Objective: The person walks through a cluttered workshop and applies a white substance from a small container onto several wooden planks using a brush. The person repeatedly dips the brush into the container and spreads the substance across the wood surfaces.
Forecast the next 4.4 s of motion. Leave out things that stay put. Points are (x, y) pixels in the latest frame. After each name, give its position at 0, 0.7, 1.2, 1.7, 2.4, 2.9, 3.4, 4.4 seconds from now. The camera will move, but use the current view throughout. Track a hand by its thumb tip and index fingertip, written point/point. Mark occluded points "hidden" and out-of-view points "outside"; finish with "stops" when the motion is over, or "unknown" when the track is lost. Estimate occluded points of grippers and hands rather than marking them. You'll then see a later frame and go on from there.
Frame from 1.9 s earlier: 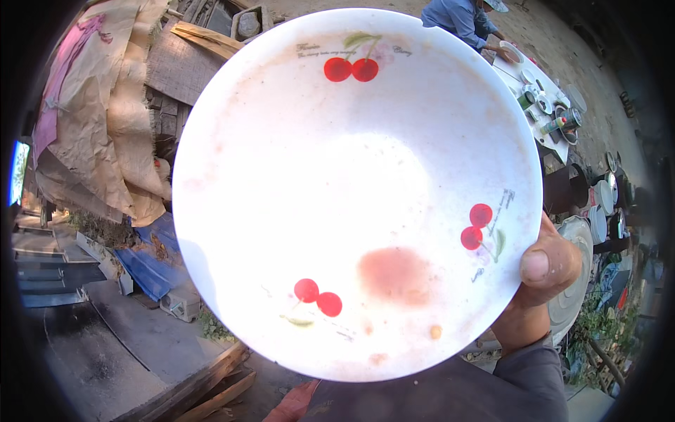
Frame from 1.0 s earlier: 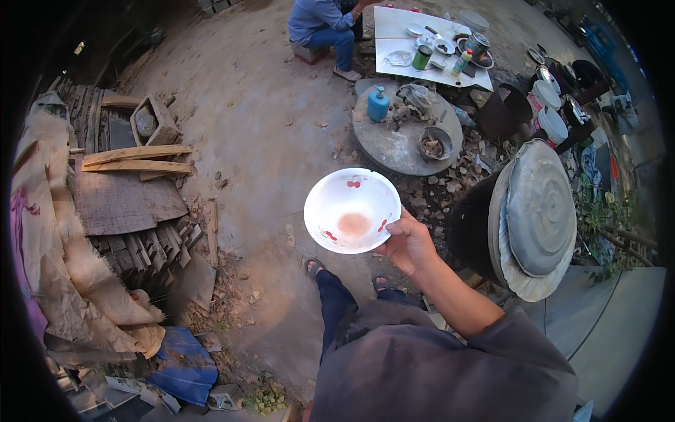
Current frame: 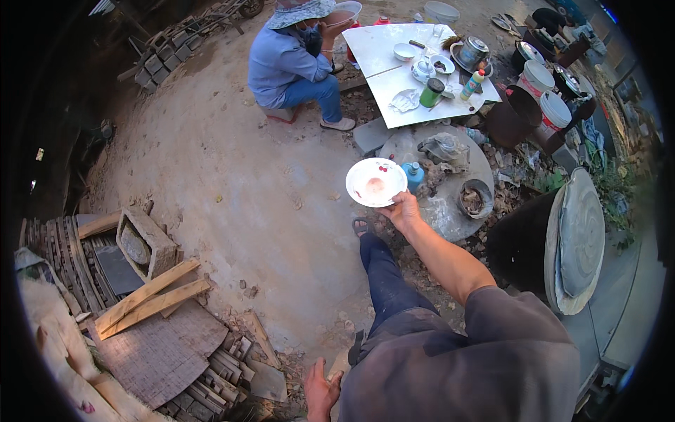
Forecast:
white bowl with cherry pattern: (377, 183) (382, 92) (391, 84) (391, 84) (391, 84) hidden hidden hidden
left hand: (341, 375)/(320, 359) (312, 334)/(299, 342) (288, 334)/(277, 334) (248, 258)/(244, 246) (330, 322)/(333, 302) (414, 383)/(425, 368) (490, 408)/(495, 401) outside/(522, 418)
right hand: (395, 199)/(391, 183) (387, 103)/(387, 102) (383, 125)/(391, 125) (433, 362)/(435, 358) outside/(339, 420) outside outside outside

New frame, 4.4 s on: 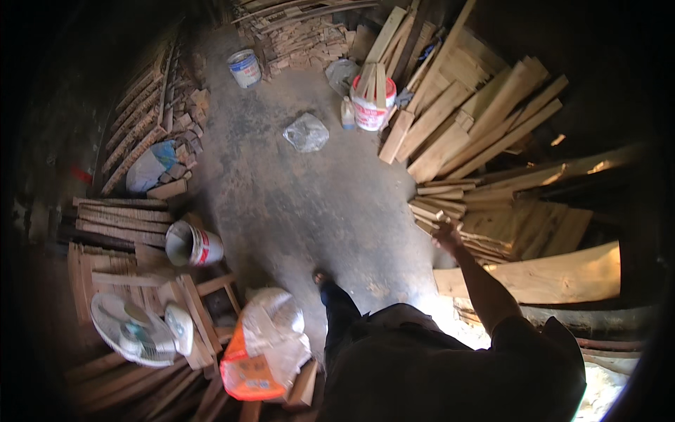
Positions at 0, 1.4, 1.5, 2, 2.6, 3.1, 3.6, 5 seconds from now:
left hand: (330, 386)/(325, 386) (166, 143)/(173, 147) (138, 94)/(147, 88) (156, 28)/(164, 22) outside outside (193, 34)/(194, 34) (243, 10)/(244, 10)
right hand: (435, 239)/(434, 229) (290, 116)/(292, 114) (281, 110)/(283, 111) (271, 61)/(273, 60) (258, 56)/(259, 56) (242, 51)/(243, 52) (236, 31)/(238, 30) (240, 14)/(245, 11)

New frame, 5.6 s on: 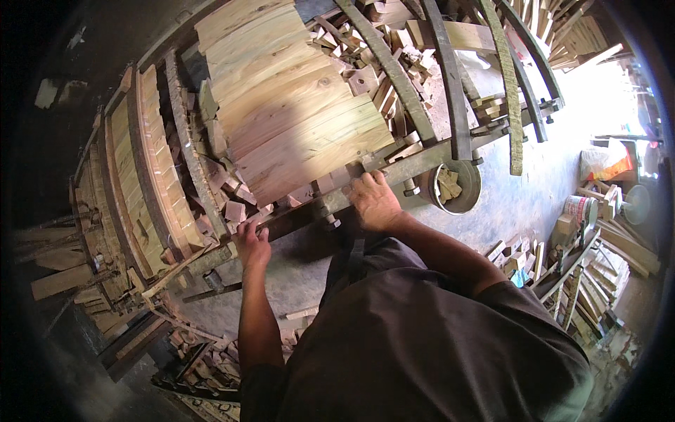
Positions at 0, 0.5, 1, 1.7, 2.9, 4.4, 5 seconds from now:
left hand: (265, 231)/(256, 221) (265, 223)/(243, 211) (255, 171)/(245, 172) (250, 174)/(252, 176) (255, 172)/(256, 175) (212, 51)/(199, 57) (213, 50)/(201, 55)
right hand: (358, 207)/(352, 191) (355, 205)/(354, 196) (358, 202)/(349, 187) (355, 203)/(346, 187) (360, 204)/(352, 190) (273, 9)/outside (276, 12)/outside

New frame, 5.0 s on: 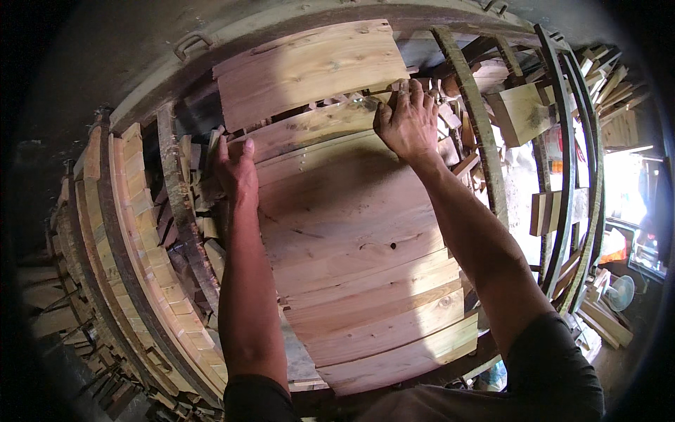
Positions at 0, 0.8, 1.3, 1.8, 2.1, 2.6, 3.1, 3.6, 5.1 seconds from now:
wide wooden plank: (308, 70) (309, 84) (303, 77) (334, 173) (338, 192) (366, 267) (358, 249) (340, 275) (340, 275)
left hand: (248, 141)/(221, 136) (235, 104)/(220, 98) (227, 100)/(211, 93) (242, 222)/(233, 214) (254, 251)/(253, 236) (273, 304)/(271, 289) (277, 278)/(262, 261) (275, 319)/(233, 308) outside/(198, 421)
right hand: (385, 105)/(406, 80) (371, 75)/(387, 60) (376, 64)/(382, 46) (428, 173)/(441, 145) (438, 203)/(448, 163) (461, 258)/(477, 226) (455, 370)/(460, 357) (458, 406)/(462, 398) (350, 419)/(339, 413)

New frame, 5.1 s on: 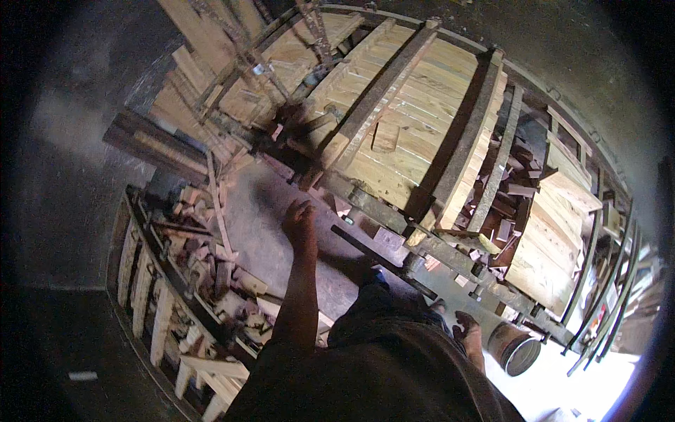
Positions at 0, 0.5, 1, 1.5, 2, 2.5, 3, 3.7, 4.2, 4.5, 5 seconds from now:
glue container with handle and brush: (257, 74) (257, 74) (257, 74) (257, 74) (256, 72) (236, 93) (215, 111) (524, 187) (562, 243) (556, 245) (554, 243)
left hand: (306, 211)/(304, 207) (212, 199)/(210, 195) (234, 89)/(226, 84) (251, 66)/(246, 63) (248, 66)/(244, 73) (227, 78)/(226, 81) (185, 85)/(185, 91) (532, 109)/(513, 106) (574, 229)/(567, 217) (558, 237)/(557, 222) (524, 209)/(520, 194)
right hand: (456, 330)/(458, 315) (420, 291)/(423, 278) (363, 301)/(370, 292) (341, 278)/(350, 273) (333, 277)/(341, 272) (327, 288)/(335, 283) (337, 314)/(344, 310) (370, 351)/(380, 344) (429, 387)/(435, 385) (471, 382)/(475, 376) (594, 286)/(597, 274)

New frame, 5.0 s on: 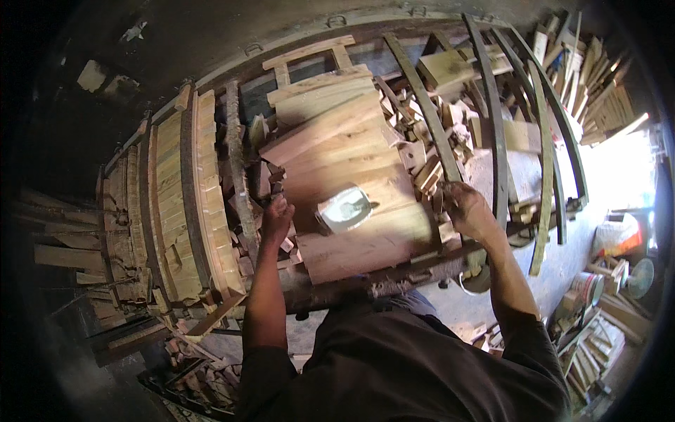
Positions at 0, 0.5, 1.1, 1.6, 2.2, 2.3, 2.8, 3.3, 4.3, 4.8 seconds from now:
wide wooden plank: (322, 129) (322, 129) (322, 129) (322, 129) (321, 128) (322, 125) (319, 108) (324, 112) (332, 82) (321, 79)
thin wooden strip: (308, 51) (308, 51) (305, 53) (314, 77) (314, 75) (314, 75) (314, 75) (314, 75) hidden hidden
left hand: (290, 209)/(281, 197) (329, 184)/(324, 169) (329, 188)/(325, 176) (331, 189)/(327, 174) (326, 183)/(323, 170) stops
right hand: (449, 207)/(441, 189) (354, 68)/(355, 64) (317, 55)/(311, 51) (323, 73)/(322, 73) (346, 124)/(341, 114) (345, 121)/(340, 110) (345, 126)/(331, 99) (358, 131)/(349, 101) (360, 68)/(360, 65) (349, 96)/(337, 71)

